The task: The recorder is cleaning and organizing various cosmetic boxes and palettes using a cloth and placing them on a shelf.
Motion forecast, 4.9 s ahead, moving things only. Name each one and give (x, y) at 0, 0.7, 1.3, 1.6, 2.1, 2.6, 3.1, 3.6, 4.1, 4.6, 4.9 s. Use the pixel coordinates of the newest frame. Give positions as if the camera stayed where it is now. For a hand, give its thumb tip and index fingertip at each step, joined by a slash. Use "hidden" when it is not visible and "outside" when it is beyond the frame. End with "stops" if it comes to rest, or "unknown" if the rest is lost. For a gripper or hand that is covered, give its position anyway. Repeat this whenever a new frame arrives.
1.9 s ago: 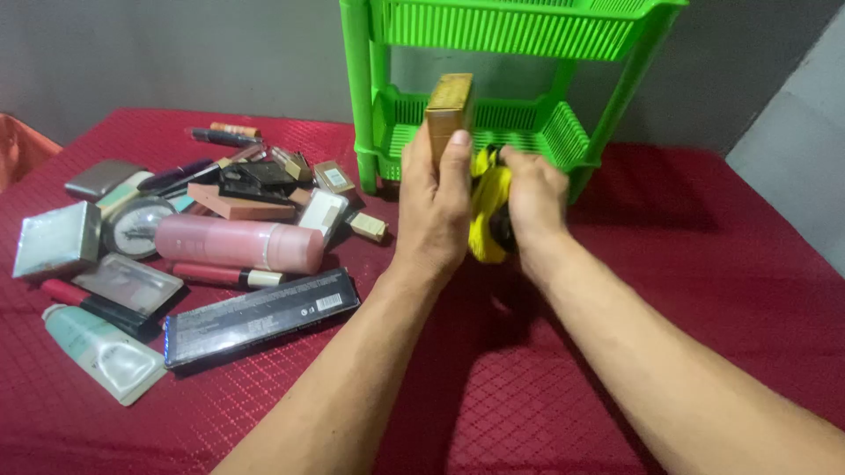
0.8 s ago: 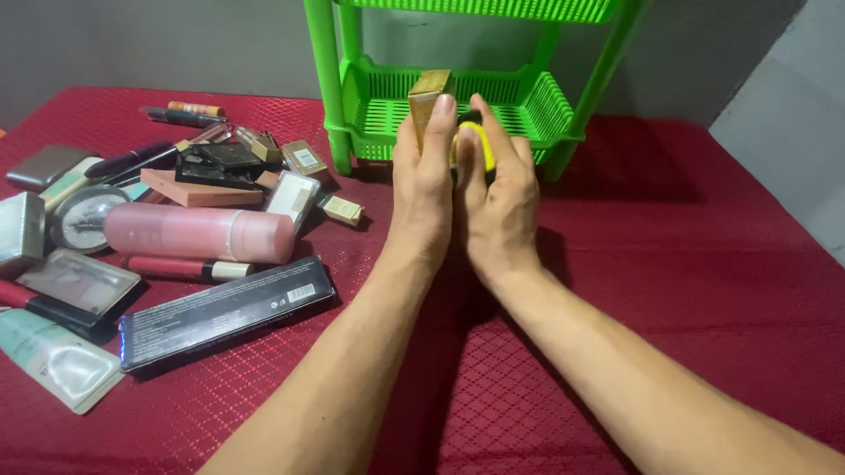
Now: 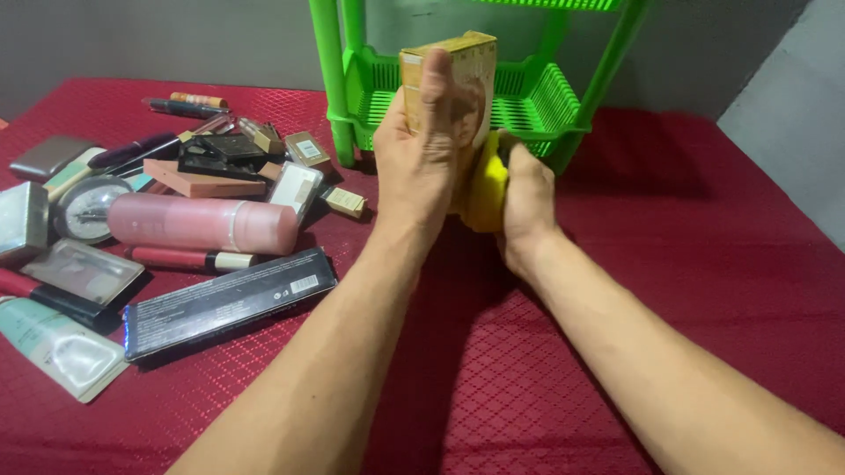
gold hair dye box: (459, 95) (408, 85) (407, 105) (441, 113) (443, 83) (447, 103) (437, 93) (421, 86) (431, 90) (481, 67) (488, 95)
yellow and black cloth: (486, 185) (503, 164) (517, 133) (485, 89) (500, 157) (527, 152) (491, 177) (505, 162) (492, 96) (512, 175) (532, 167)
left hand: (435, 66)/(463, 99) (463, 79)/(392, 56) (450, 130)/(384, 77) (469, 149)/(457, 75) (451, 127)/(430, 24) (450, 136)/(436, 52) (451, 122)/(427, 47) (430, 117)/(416, 43) (448, 60)/(448, 52) (499, 59)/(476, 10) (505, 108)/(471, 34)
right hand: (513, 133)/(482, 136) (507, 110)/(465, 130) (545, 72)/(512, 79) (483, 48)/(480, 47) (511, 99)/(467, 122) (561, 115)/(520, 115) (514, 129)/(487, 136) (521, 104)/(499, 128) (475, 72)/(470, 52) (543, 111)/(524, 110) (563, 103)/(516, 106)

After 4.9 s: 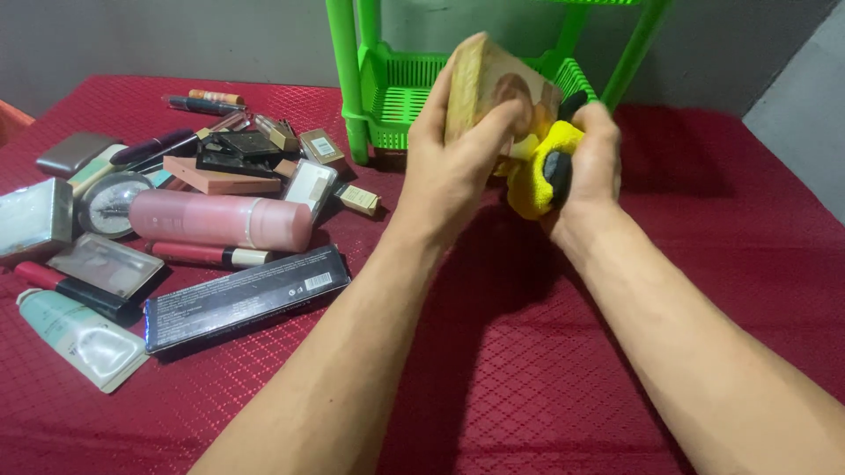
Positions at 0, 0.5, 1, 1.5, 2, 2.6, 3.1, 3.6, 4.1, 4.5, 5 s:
gold hair dye box: (499, 98) (480, 136) (471, 159) (476, 168) (486, 153) (463, 143) (481, 143) (424, 95) (469, 135) (438, 128) (426, 126)
yellow and black cloth: (544, 169) (532, 184) (541, 157) (525, 106) (560, 144) (535, 132) (498, 100) (467, 119) (506, 106) (479, 152) (469, 169)
left hand: (516, 111)/(482, 36) (491, 155)/(466, 97) (460, 183)/(451, 138) (468, 185)/(472, 143) (489, 185)/(466, 83) (441, 101)/(439, 94) (447, 82)/(495, 85) (391, 73)/(458, 90) (437, 85)/(469, 68) (400, 79)/(451, 81) (386, 76)/(437, 88)
right hand: (575, 104)/(528, 108) (542, 101)/(528, 111) (557, 96)/(558, 100) (553, 51)/(564, 37) (557, 95)/(519, 114) (564, 71)/(544, 93) (540, 31)/(504, 38) (467, 80)/(454, 92) (508, 67)/(531, 46) (481, 116)/(477, 111) (466, 133)/(461, 131)

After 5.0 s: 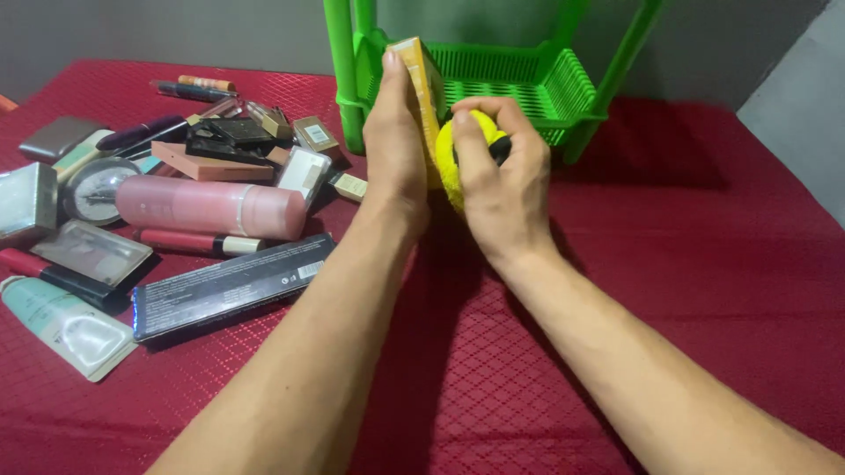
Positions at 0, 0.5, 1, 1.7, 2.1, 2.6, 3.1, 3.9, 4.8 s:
gold hair dye box: (422, 108) (428, 114) (429, 106) (410, 121) (438, 123) (455, 114) (466, 116) (492, 130) (501, 131)
yellow and black cloth: (465, 152) (459, 121) (465, 96) (452, 141) (481, 146) (487, 153) (551, 56) (521, 62) (510, 86)
left hand: (382, 55)/(434, 69) (390, 68)/(438, 73) (394, 60)/(443, 71) (391, 121)/(445, 124) (404, 115)/(426, 105) (442, 127)/(447, 96) (469, 138)/(446, 86) (484, 152)/(478, 101) (487, 149)/(490, 102)
right hand: (463, 114)/(457, 113) (459, 86)/(456, 88) (465, 60)/(467, 58) (435, 142)/(478, 95) (490, 114)/(496, 110) (494, 116)/(493, 119) outside/(554, 1) (496, 44)/(509, 46) (524, 40)/(501, 69)

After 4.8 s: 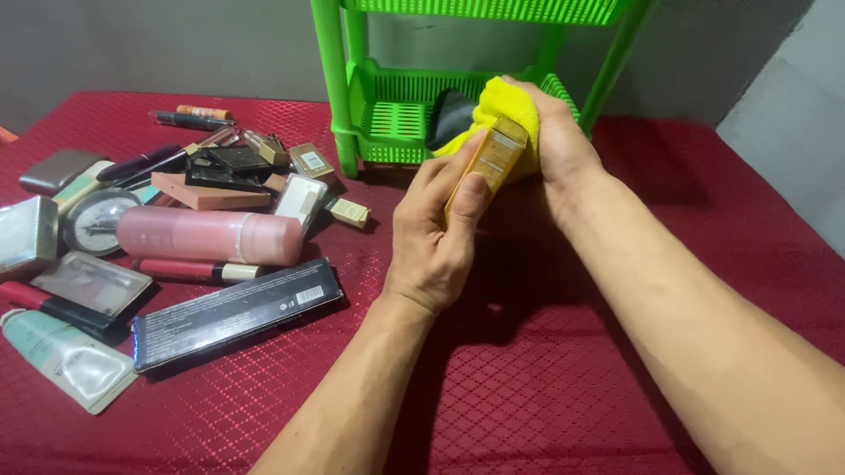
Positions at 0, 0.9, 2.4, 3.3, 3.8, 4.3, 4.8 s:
gold hair dye box: (491, 161) (416, 73) (437, 179) (418, 172) (419, 135) (442, 110) (443, 138)
yellow and black cloth: (499, 116) (483, 191) (490, 172) (482, 167) (460, 145) (493, 130) (500, 125)
left hand: (478, 179)/(480, 133) (400, 70)/(382, 44) (441, 206)/(433, 148) (440, 202)/(429, 162) (398, 123)/(437, 114) (417, 102)/(434, 65) (408, 117)/(436, 93)
right hand: (510, 73)/(490, 100) (476, 138)/(452, 151) (473, 158)/(492, 141) (463, 155)/(491, 134) (441, 126)/(462, 111) (475, 115)/(484, 112) (487, 110)/(521, 92)

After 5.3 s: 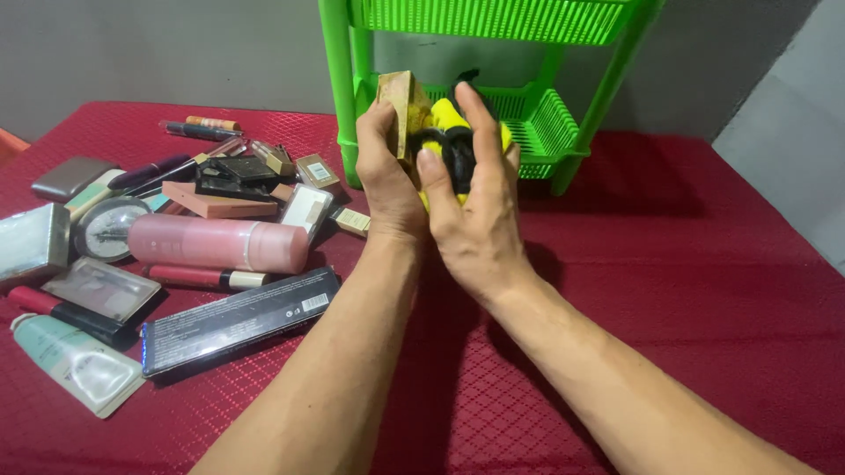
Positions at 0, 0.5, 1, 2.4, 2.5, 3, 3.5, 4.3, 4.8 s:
gold hair dye box: (404, 116) (432, 123) (433, 137) (433, 130) (425, 123) (446, 130) (461, 125) (441, 117) (430, 118)
yellow and black cloth: (456, 145) (485, 131) (490, 148) (485, 151) (472, 149) (491, 190) (511, 178) (509, 161) (510, 142)
left hand: (377, 102)/(411, 84) (407, 110)/(434, 89) (391, 119)/(425, 107) (399, 114)/(433, 109) (396, 115)/(426, 111) (371, 104)/(426, 84) (383, 99)/(405, 100) (420, 104)/(384, 88) (417, 106)/(376, 76)
right hand: (425, 156)/(467, 88) (464, 126)/(485, 91) (473, 141)/(496, 111) (470, 153)/(487, 117) (451, 144)/(470, 105) (519, 137)/(485, 141) (519, 122)/(513, 109) (501, 109)/(501, 95) (520, 92)/(507, 88)

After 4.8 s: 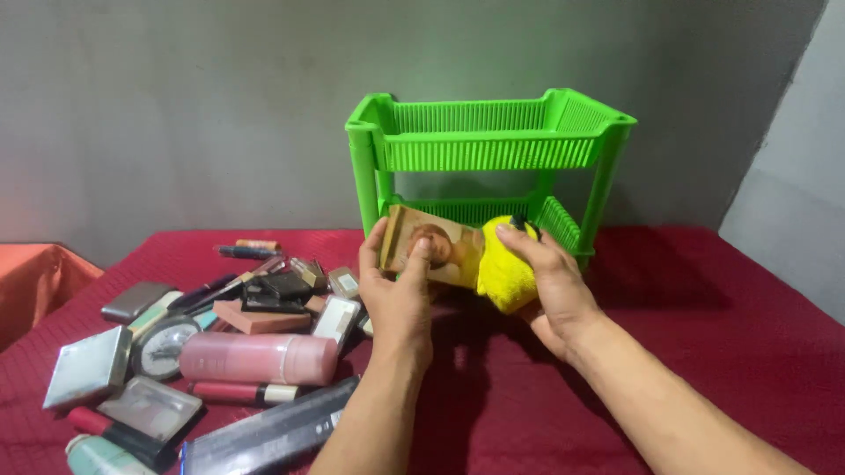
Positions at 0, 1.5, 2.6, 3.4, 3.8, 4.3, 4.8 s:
gold hair dye box: (436, 248) (447, 292) (449, 295) (469, 297) stops
yellow and black cloth: (506, 267) (513, 297) stops
left hand: (424, 242)/(389, 218) (450, 302)/(419, 272) (450, 307)/(420, 275) (457, 295)/(461, 290) (450, 294)/(456, 288) stops
right hand: (507, 231)/(498, 221) (512, 268)/(504, 256) (512, 276)/(505, 260) stops

